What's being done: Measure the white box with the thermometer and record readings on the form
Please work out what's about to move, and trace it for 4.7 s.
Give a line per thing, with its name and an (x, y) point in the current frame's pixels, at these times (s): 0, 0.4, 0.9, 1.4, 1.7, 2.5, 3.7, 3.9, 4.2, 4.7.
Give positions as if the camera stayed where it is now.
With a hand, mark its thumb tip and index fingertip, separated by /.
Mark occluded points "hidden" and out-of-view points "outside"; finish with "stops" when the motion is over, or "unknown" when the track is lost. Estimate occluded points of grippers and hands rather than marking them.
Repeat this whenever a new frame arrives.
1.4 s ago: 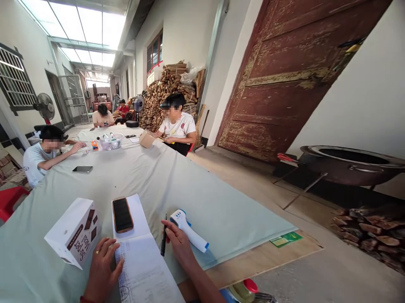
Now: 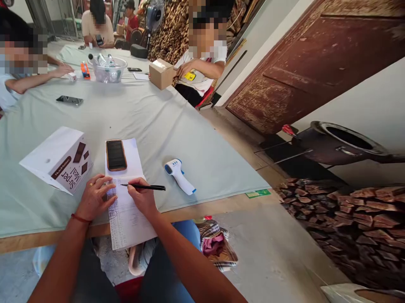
black pen: (144, 187) (140, 190) (139, 191) (140, 190) (139, 190) (140, 190) (143, 190) (144, 198) (143, 177) (149, 179)
left hand: (115, 194)/(115, 187) (116, 195)/(117, 190) (116, 196)/(117, 190) (116, 195)/(117, 190) (116, 195)/(117, 190) (116, 195)/(117, 190) (114, 193)/(114, 190) (103, 187)/(102, 183) (71, 176)/(26, 178) (69, 177)/(45, 172)
right hand: (129, 186)/(129, 186) (126, 189)/(126, 190) (126, 190)/(125, 191) (127, 189)/(126, 190) (127, 190)/(126, 191) (128, 189)/(127, 190) (130, 187)/(129, 189) (134, 183)/(129, 181) (152, 171)/(141, 163) (171, 176)/(175, 174)

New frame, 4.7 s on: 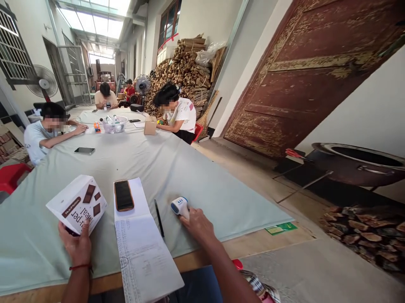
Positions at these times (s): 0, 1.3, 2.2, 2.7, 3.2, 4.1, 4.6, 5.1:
white Super Meal box: (78, 205) (91, 207) (90, 207) (80, 203) (86, 203) stops
white and blue infrared thermometer: (182, 209) (110, 225) (110, 225) (156, 209) (183, 212) (191, 227) stops
black pen: (159, 219) (159, 219) (159, 219) (159, 219) (159, 219) (166, 233) (157, 236) (157, 234)
left hand: (87, 218)/(67, 213) (88, 219)/(81, 214) (90, 220)/(71, 216) (94, 221)/(61, 216) (124, 233)/(125, 230) (132, 239)/(133, 238) stops
right hand: (183, 215)/(187, 213) (108, 234)/(112, 242) (106, 234)/(112, 241) (151, 219)/(149, 215) (184, 222)/(186, 214) (154, 225)/(150, 224) (143, 229)/(139, 230) (140, 234)/(138, 234)

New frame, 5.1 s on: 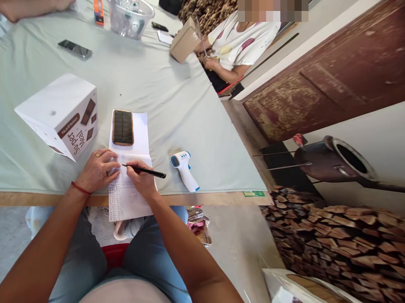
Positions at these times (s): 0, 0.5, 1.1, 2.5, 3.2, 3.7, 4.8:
white Super Meal box: (61, 116) (61, 116) (61, 116) (61, 116) (61, 116) (53, 115) (71, 120)
white and blue infrared thermometer: (184, 170) (184, 170) (184, 170) (184, 170) (184, 170) (180, 160) (104, 150)
black pen: (145, 170) (143, 171) (143, 171) (147, 170) (148, 163) (152, 165) (152, 165)
left hand: (118, 170)/(119, 168) (119, 170)/(119, 168) (118, 169)/(120, 168) (118, 170)/(120, 168) (107, 167)/(102, 155) (81, 147)/(54, 129) (72, 140)/(60, 131)
right hand: (129, 167)/(126, 167) (129, 168)/(125, 169) (129, 168)/(126, 169) (132, 167)/(129, 168) (150, 157)/(143, 146) (176, 167)/(181, 164) (97, 159)/(101, 168)

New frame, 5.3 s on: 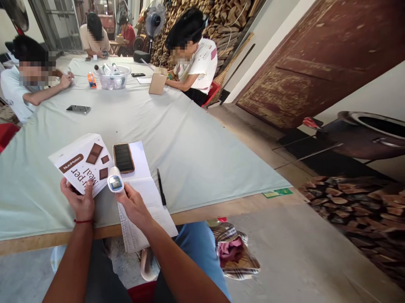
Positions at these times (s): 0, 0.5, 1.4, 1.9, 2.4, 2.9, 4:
white Super Meal box: (83, 164) (69, 163) (64, 167) stops
white and blue infrared thermometer: (116, 183) (182, 184) (190, 185) stops
black pen: (161, 187) (161, 187) (162, 184) (150, 188) (150, 193) stops
left hand: (90, 181)/(66, 176) (97, 187)/(72, 180) (124, 194)/(123, 190) (128, 200)/(128, 195) stops
right hand: (115, 193)/(114, 194) (178, 192)/(169, 181) (162, 178)/(156, 170) (138, 187)/(135, 188) (135, 193)/(136, 195) stops

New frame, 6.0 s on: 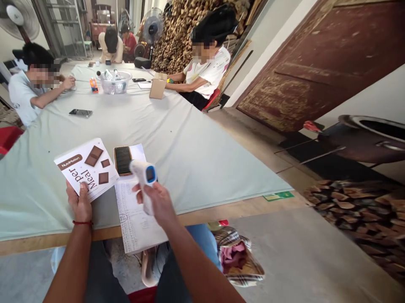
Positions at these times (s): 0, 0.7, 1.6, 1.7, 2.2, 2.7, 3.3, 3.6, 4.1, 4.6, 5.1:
white Super Meal box: hidden (84, 168) (62, 167) (61, 165) (64, 169) stops
white and blue infrared thermometer: (145, 179) (103, 171) (146, 178) (162, 181) (185, 176) (191, 186) stops
black pen: hidden (160, 178) (160, 178) (160, 178) (160, 178) (162, 180) (142, 197) stops
right hand: (143, 185)/(139, 188) (99, 176)/(103, 185) (144, 189)/(143, 191) (158, 191)/(155, 189) (185, 183)/(190, 173) (162, 179)/(154, 172) (138, 196)/(136, 194) (136, 198)/(136, 198) stops

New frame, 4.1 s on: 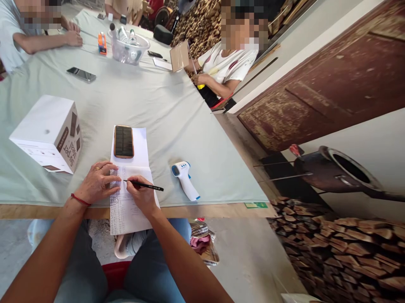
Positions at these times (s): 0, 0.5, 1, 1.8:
right hand: (129, 182)/(127, 182) (130, 183)/(128, 183) (130, 182)/(128, 182) (137, 180)/(134, 180)

